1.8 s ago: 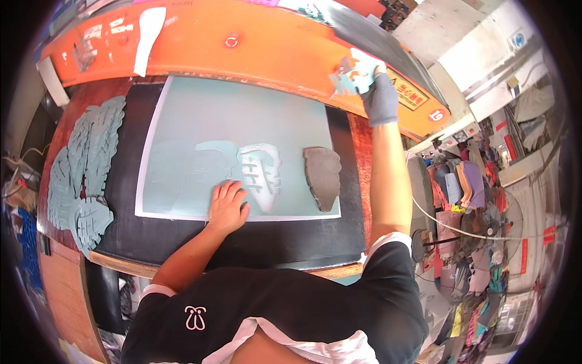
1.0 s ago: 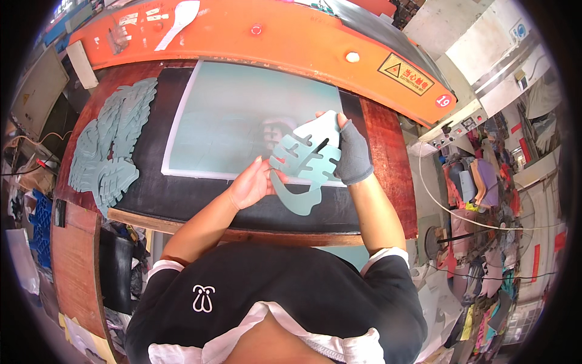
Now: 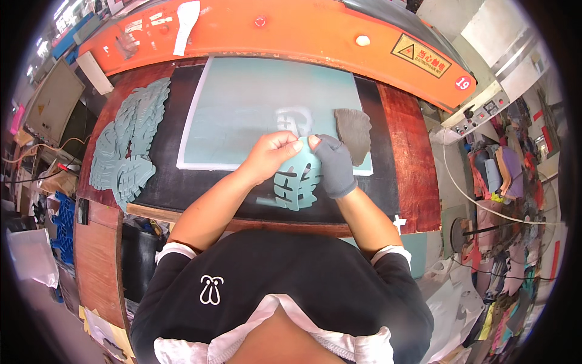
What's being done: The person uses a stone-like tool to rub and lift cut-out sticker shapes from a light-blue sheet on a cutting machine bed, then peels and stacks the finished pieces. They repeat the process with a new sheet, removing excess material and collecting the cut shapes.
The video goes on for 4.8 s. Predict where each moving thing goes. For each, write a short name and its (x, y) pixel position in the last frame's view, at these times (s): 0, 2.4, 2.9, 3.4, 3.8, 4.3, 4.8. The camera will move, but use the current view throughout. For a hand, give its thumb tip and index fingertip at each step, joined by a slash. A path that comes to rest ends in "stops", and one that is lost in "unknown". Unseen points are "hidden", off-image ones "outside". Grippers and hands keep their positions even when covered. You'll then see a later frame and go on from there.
light-blue slotted cut-out piece: (296, 175) (262, 155) (277, 166) (291, 69) (252, 121) (254, 135) (251, 123)
left hand: (301, 145)/(301, 152) (247, 141)/(256, 134) (266, 140)/(272, 136) (230, 177)/(231, 175) (241, 170)/(242, 171) (247, 176)/(247, 170) (304, 185)/(313, 168)
right hand: (311, 139)/(304, 148) (474, 355)/(475, 352) (294, 141)/(287, 143) (297, 55)/(295, 61) (257, 146)/(251, 137) (271, 154)/(269, 135) (338, 141)/(363, 126)

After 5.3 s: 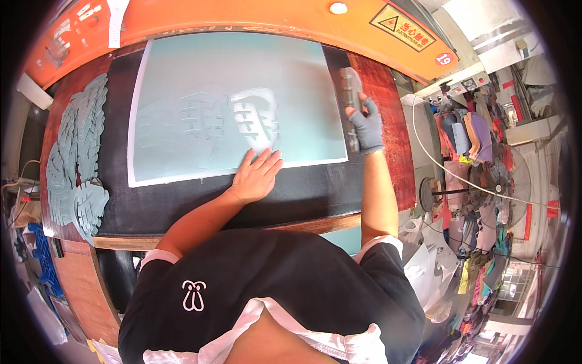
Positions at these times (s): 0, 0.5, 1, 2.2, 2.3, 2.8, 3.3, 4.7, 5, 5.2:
gray stone-like cutting die: (351, 105) (307, 112) (302, 115) (284, 115) (283, 112) (275, 113) (291, 115) stops
sliding wooden table with black mat: (232, 136) (232, 136) (232, 136) (232, 136) (232, 136) (232, 136) (227, 138) (234, 134) (231, 148) (227, 150)
left hand: (272, 179)/(280, 162) (267, 178)/(277, 163) (275, 134)/(277, 115) (281, 95)/(284, 82) (282, 91)/(286, 80) (278, 92)/(279, 82) (270, 138)/(272, 117) (217, 217)/(210, 223) (208, 217)/(203, 223) (207, 215)/(202, 222)
right hand: (347, 109)/(357, 96) (304, 126)/(319, 104) (314, 157)/(331, 144) (315, 159)/(331, 143) (315, 156)/(331, 142) (315, 156)/(331, 141) (347, 166)/(351, 159) (369, 174)/(362, 166) (332, 207)/(329, 200) (307, 210)/(311, 204)

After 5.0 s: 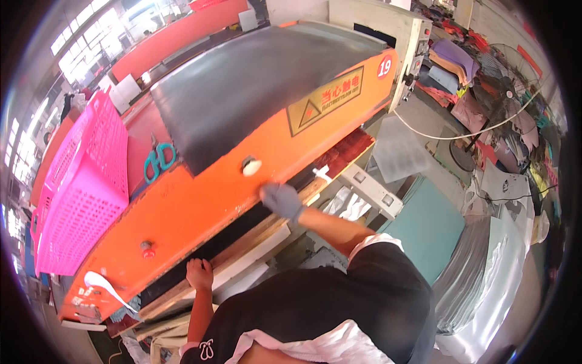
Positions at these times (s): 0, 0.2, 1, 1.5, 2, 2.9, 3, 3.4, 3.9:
gray stone-like cutting die: (256, 173) (256, 173) (256, 173) (304, 197) (325, 212) (389, 234) stops
large light-blue sheet: (195, 168) (195, 168) (195, 168) (195, 168) (195, 168) (195, 168) (195, 168) (246, 259) (249, 265)
sliding wooden table with black mat: (241, 227) (237, 229) (243, 231) (253, 265) (265, 271) stops
left hand: (202, 261)/(201, 267) (203, 261)/(201, 267) (231, 296)/(228, 304) (292, 355)/(290, 360) outside (306, 341)/(299, 339) (314, 323)/(304, 317) (319, 311)/(301, 305) (313, 324)/(298, 317)
right hand: (263, 199)/(265, 199) (266, 219)/(272, 216) (304, 259)/(309, 255) (317, 258)/(325, 227) (324, 251)/(325, 223) (354, 267)/(358, 257) (355, 266)/(360, 255) (361, 266)/(365, 257) (371, 278)/(373, 274)

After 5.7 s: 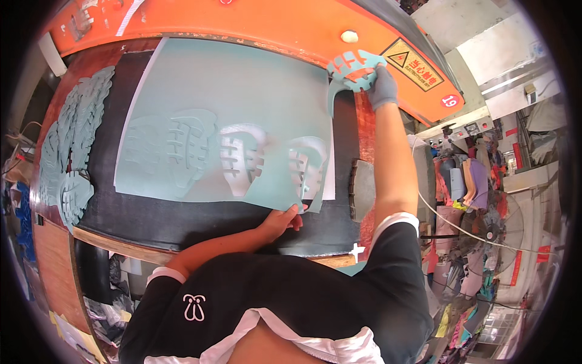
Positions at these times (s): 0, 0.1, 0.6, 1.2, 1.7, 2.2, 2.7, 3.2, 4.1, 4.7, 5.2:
large light-blue sheet: (232, 118) (235, 120) (227, 123) (218, 118) (218, 118) (207, 120) (213, 123) (209, 117) (200, 115) (207, 108) (207, 108)
bunch of light-blue slotted cut-outs: (355, 71) (365, 70) (340, 117) (196, 144) (194, 147) (236, 72) (246, 36) (144, 141) (220, 35) (160, 116) (139, 194)
left hand: (295, 206)/(304, 214) (299, 207)/(305, 218) (202, 190)/(212, 198) (173, 184)/(187, 181) (178, 178)/(194, 177) (183, 184)/(198, 187) (189, 196)/(203, 200) (144, 190)/(152, 187) (153, 190)/(164, 196) (120, 185)/(108, 165) (129, 187)/(142, 164)
right hand: (375, 67)/(365, 67) (397, 67)/(387, 64) (385, 92)/(369, 89) (198, 166)/(196, 157) (196, 181)/(194, 166) (258, 40)/(254, 51) (273, 12)/(268, 22) (156, 163)/(153, 150) (238, 10)/(239, 17) (167, 76)/(174, 80) (141, 182)/(143, 163)

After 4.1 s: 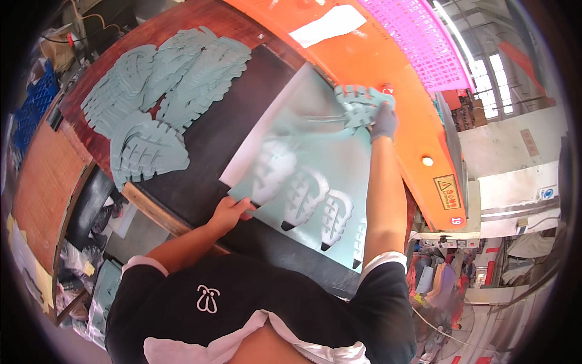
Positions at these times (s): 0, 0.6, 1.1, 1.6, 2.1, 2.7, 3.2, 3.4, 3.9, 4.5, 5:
large light-blue sheet: (314, 159) (326, 160) (326, 160) (326, 160) (326, 160) (317, 161) (327, 175) (333, 180) (321, 169) (322, 164) (322, 164)
bunch of light-blue slotted cut-outs: (359, 107) (327, 164) (282, 215) (264, 249) (211, 220) (140, 143) (154, 143) (155, 142) (149, 143) hidden hidden
left hand: (247, 198)/(252, 207) (272, 199)/(269, 175) (290, 211)/(301, 195) (275, 253)/(286, 224) (208, 226)/(226, 195) (146, 142)/(151, 122) (161, 162)/(168, 140) (158, 163)/(165, 140) (155, 146)/(152, 126) (144, 144)/(151, 126) (144, 152)/(155, 138)
right hand: (385, 102)/(380, 105) (360, 147)/(352, 146) (298, 211)/(297, 191) (281, 239)/(277, 221) (225, 216)/(217, 200) (230, 185)/(232, 179) (254, 228)/(253, 225) (276, 234)/(277, 230) (322, 253)/(321, 250) (179, 177)/(175, 177) (174, 168)/(171, 171)

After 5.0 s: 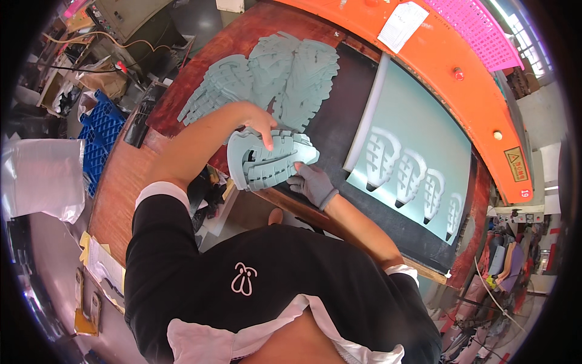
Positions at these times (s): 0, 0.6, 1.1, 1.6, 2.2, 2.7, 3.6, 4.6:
thick stack of light-blue cut-outs: (270, 159) (275, 166) (313, 150) (307, 145) (220, 132) (231, 89) stops
left hand: (267, 153)/(270, 139) (263, 165)/(272, 145) (287, 165)/(287, 127) (306, 164)/(295, 131) (208, 132)/(236, 117) (223, 81)/(249, 78) stops
right hand: (298, 163)/(293, 165) (289, 174)/(295, 162) (306, 171)/(324, 134) (308, 155)/(316, 126) (242, 150)/(234, 135) (231, 106)/(228, 110) (247, 113)/(249, 113) (251, 127)/(250, 124)

